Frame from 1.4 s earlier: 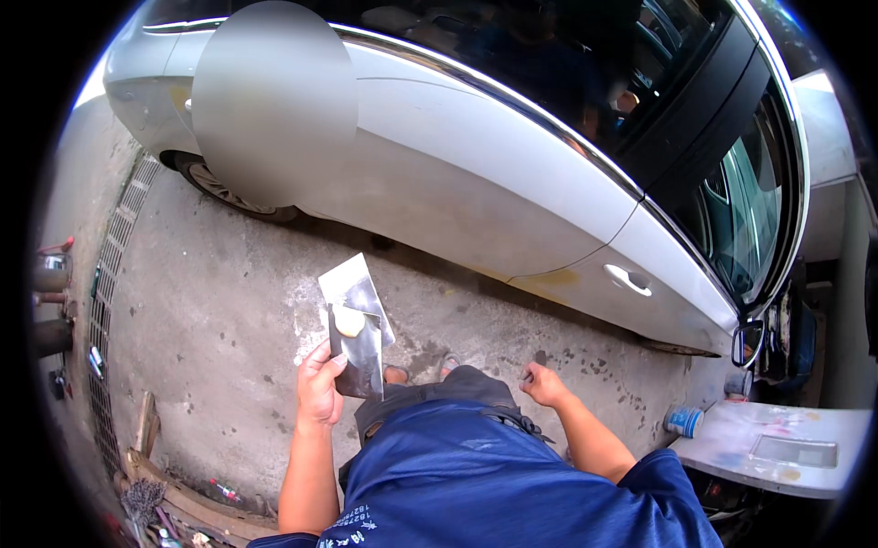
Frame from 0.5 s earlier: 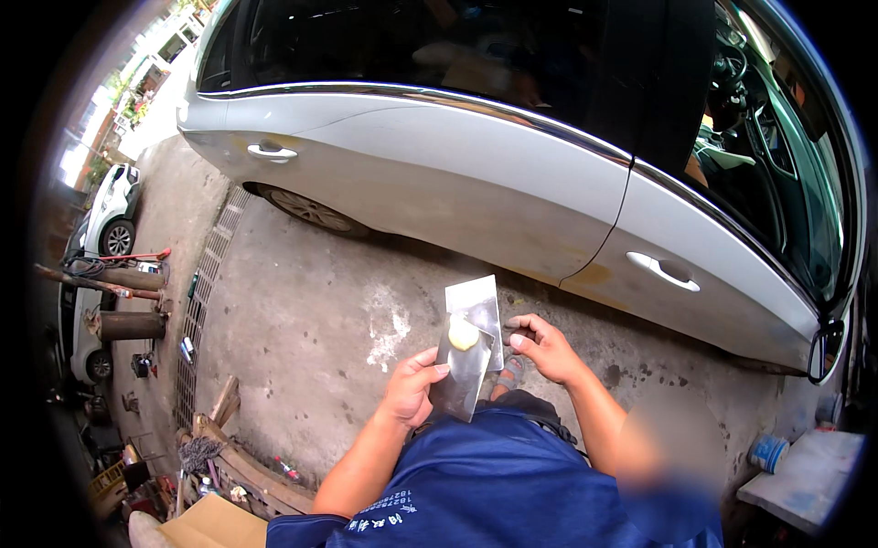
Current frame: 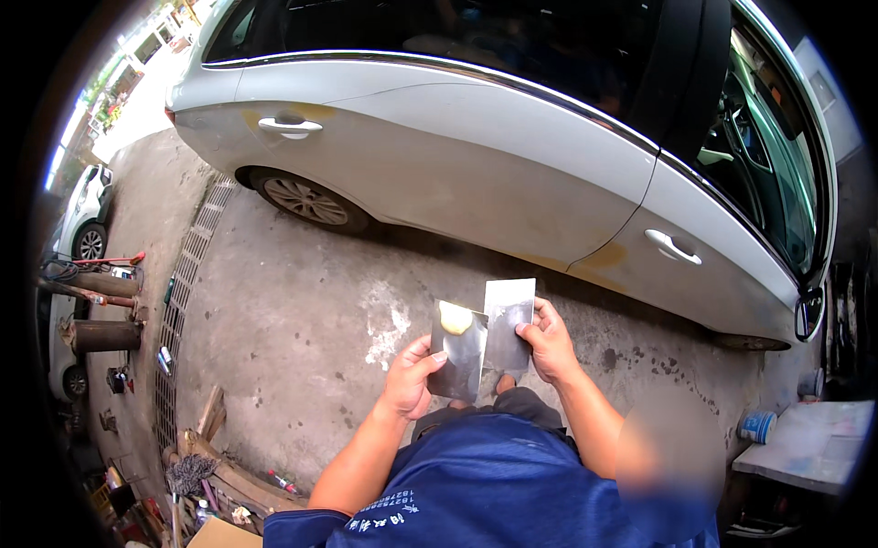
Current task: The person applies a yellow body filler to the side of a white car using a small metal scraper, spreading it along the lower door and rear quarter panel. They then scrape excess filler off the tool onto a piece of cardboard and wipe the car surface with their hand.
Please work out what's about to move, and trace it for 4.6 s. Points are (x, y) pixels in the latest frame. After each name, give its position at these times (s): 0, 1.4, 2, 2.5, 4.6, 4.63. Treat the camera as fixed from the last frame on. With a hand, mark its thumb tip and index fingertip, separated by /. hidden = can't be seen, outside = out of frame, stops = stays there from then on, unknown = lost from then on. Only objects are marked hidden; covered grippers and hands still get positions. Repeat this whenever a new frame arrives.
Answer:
metal scraper with yellow filler blob: (458, 351) (635, 354) (667, 392) (653, 414) hidden hidden
plain metal scraper: (508, 325) (631, 394) (646, 422) (634, 443) hidden hidden
left hand: (444, 354)/(452, 334) (470, 290)/(474, 289) (399, 234)/(398, 250) (397, 195)/(418, 187) (598, 335)/(591, 343) (601, 345)/(597, 350)
right hand: (519, 325)/(519, 301) (638, 388)/(635, 391) (661, 420)/(657, 425) (648, 439)/(645, 446) (637, 394)/(636, 389) (636, 395)/(635, 390)

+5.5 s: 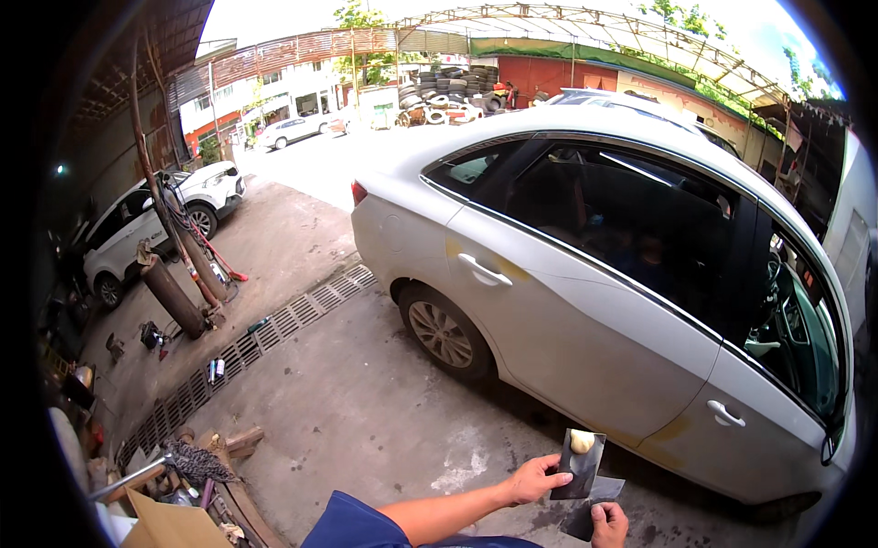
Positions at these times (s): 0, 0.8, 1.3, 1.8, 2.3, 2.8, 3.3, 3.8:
metal scraper with yellow filler blob: (578, 464) (631, 507) (636, 505) (631, 495) (646, 524) (652, 539) (630, 512) (647, 514)
plain metal scraper: (593, 508) outside outside outside outside outside (656, 547) outside
left hand: (571, 476)/(579, 466) (624, 515)/(640, 497) (629, 514)/(646, 494) (625, 500)/(638, 485) (639, 527)/(651, 517) (645, 539)/(658, 529) (627, 518)/(636, 505) (641, 527)/(647, 511)
right hand: (595, 508)/(596, 512) outside outside outside outside/(641, 545) (663, 544)/(658, 540) outside/(663, 540) outside/(657, 544)

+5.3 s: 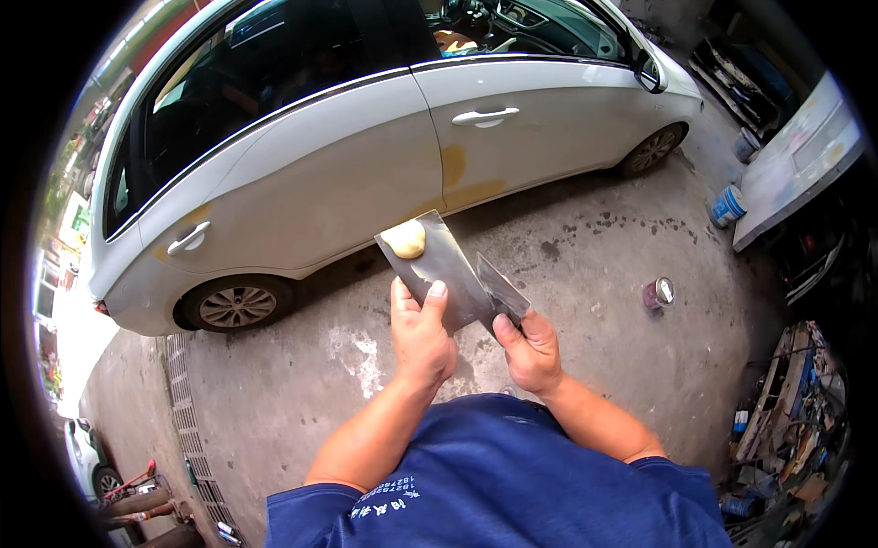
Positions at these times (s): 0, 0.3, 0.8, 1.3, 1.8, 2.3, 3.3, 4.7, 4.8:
metal scraper with yellow filler blob: (434, 271) (438, 265) (435, 249) (441, 264) (439, 253) (535, 299) (737, 294) (795, 378) (797, 381)
plain metal scraper: (501, 296) (509, 287) (524, 278) (531, 258) (498, 313) (564, 278) (701, 358) (787, 399) (791, 399)
left hand: (439, 285)/(427, 263) (441, 276)/(429, 254) (441, 260)/(431, 240) (443, 272)/(434, 249) (440, 263)/(435, 241) (533, 307)/(540, 286) (730, 308)/(738, 291) (781, 384)/(793, 382) (782, 386)/(795, 386)
right hand: (498, 324)/(492, 285) (505, 316)/(501, 276) (520, 311)/(513, 274) (527, 293)/(531, 258) (506, 324)/(499, 296) (576, 275)/(564, 259) (709, 358)/(707, 354) (793, 398)/(794, 395) (798, 399)/(798, 396)

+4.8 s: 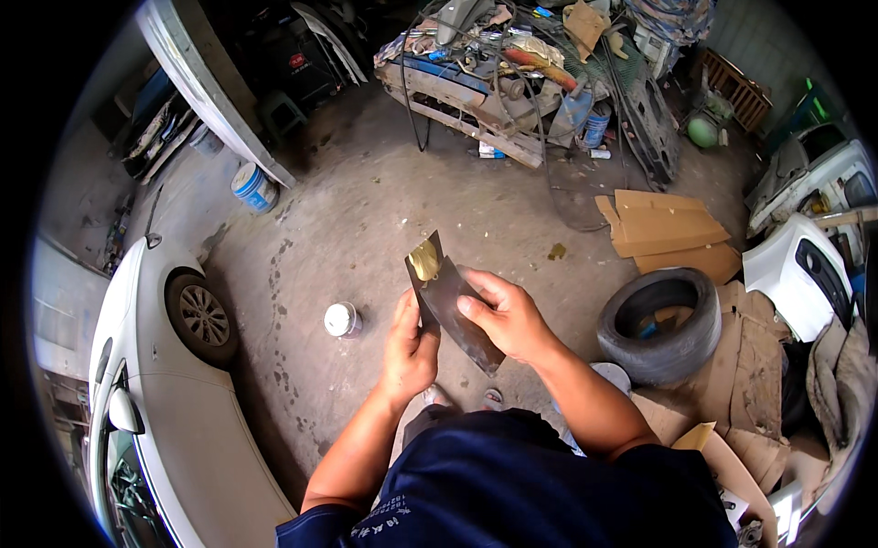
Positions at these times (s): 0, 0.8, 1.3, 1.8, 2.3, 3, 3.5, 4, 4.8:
metal scraper with yellow filler blob: (425, 275) (421, 169) (486, 114) (535, 130) (552, 137) (569, 111) (585, 99) (615, 113) (595, 117)
plain metal scraper: (461, 315) (440, 130) (551, 129) (687, 173) (642, 147) (590, 110) (607, 137) (633, 143) (625, 119)
left hand: (432, 328)/(434, 286) (412, 172)/(422, 154) (481, 120)/(483, 109) (526, 131)/(533, 126) (551, 135)/(551, 133) (569, 111)/(567, 105) (585, 98)/(585, 95) (608, 113)/(609, 106) (595, 118)/(604, 117)
right hand: (462, 299)/(456, 270) (464, 151)/(441, 131) (557, 135)/(558, 123) (687, 177)/(693, 173) (650, 165)/(645, 150) (600, 128)/(591, 110) (610, 127)/(606, 128) (644, 141)/(652, 149) (628, 121)/(627, 109)

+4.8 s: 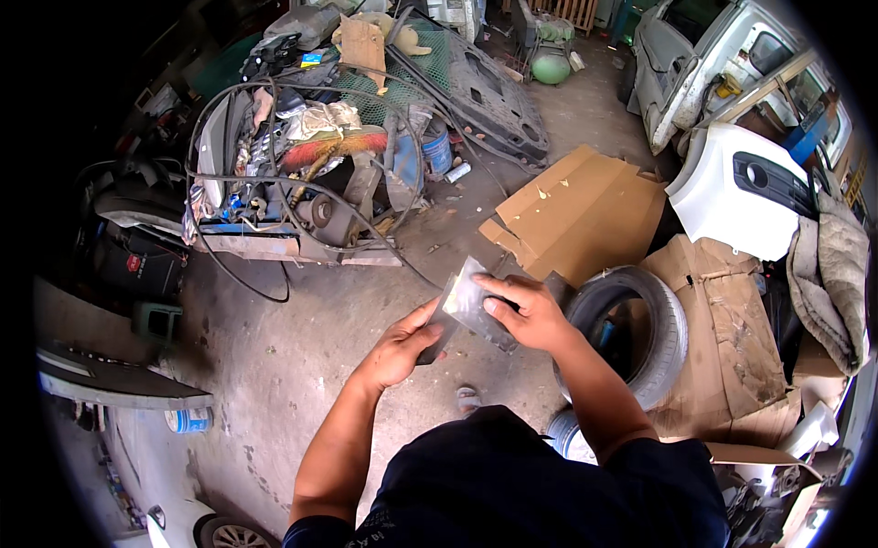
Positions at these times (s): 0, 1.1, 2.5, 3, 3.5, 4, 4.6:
metal scraper with yellow filler blob: (438, 322) (344, 331) (272, 372) (251, 383) (265, 383) (285, 416) (280, 396)
plain metal scraper: (483, 304) (384, 357) (313, 363) (319, 412) (316, 390) (306, 391) (294, 398)
left hand: (439, 334)/(450, 301) (334, 341)/(344, 307) (269, 384)/(263, 352) (255, 400)/(243, 371) (266, 402)/(254, 372) (262, 418)/(266, 385) (255, 391)/(282, 377)
right hand: (489, 304)/(477, 280) (389, 346)/(373, 327) (307, 353)/(297, 337) (312, 394)/(298, 379) (309, 382)/(295, 366) (298, 383)/(281, 369) (284, 393)/(272, 382)

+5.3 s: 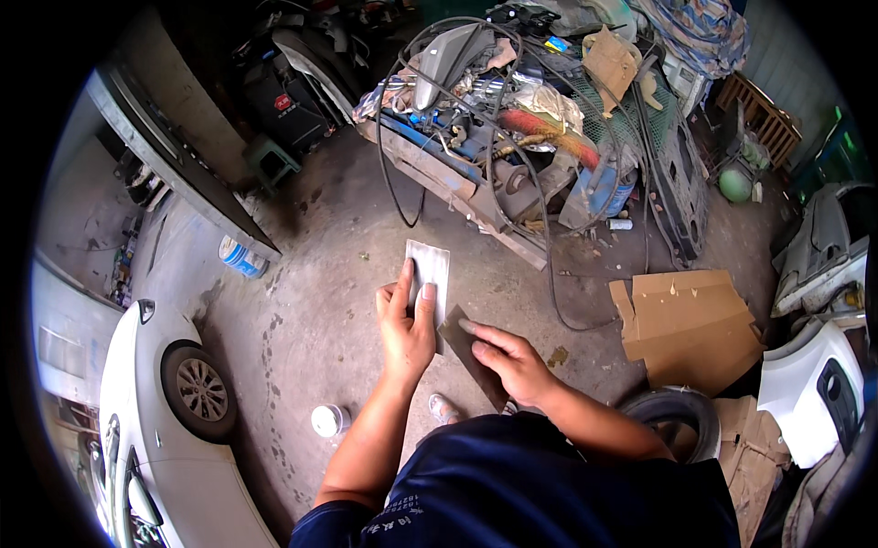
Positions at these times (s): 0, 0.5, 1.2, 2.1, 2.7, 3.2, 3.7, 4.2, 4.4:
metal scraper with yellow filler blob: (427, 292) (407, 306) (403, 293) (399, 289) (390, 287) (401, 294) (411, 319) (427, 333) (418, 332)
plain metal scraper: (475, 356) (481, 339) (457, 332) (472, 362) (457, 371) (450, 355) (463, 308) (469, 285) (482, 301)
left hand: (430, 292)/(408, 265) (370, 297)/(420, 283) (401, 316)/(415, 270) (395, 315)/(402, 265) (399, 319)/(401, 267) (365, 318)/(402, 274) (377, 323)/(422, 298) (412, 345)/(435, 324) (411, 351)/(424, 319)
right hand: (480, 334)/(466, 310) (485, 333)/(473, 308) (471, 342)/(461, 310) (476, 358)/(468, 329) (461, 358)/(452, 332) (454, 346)/(443, 317) (471, 311)/(454, 283) (479, 287)/(464, 253) (483, 304)/(467, 275)

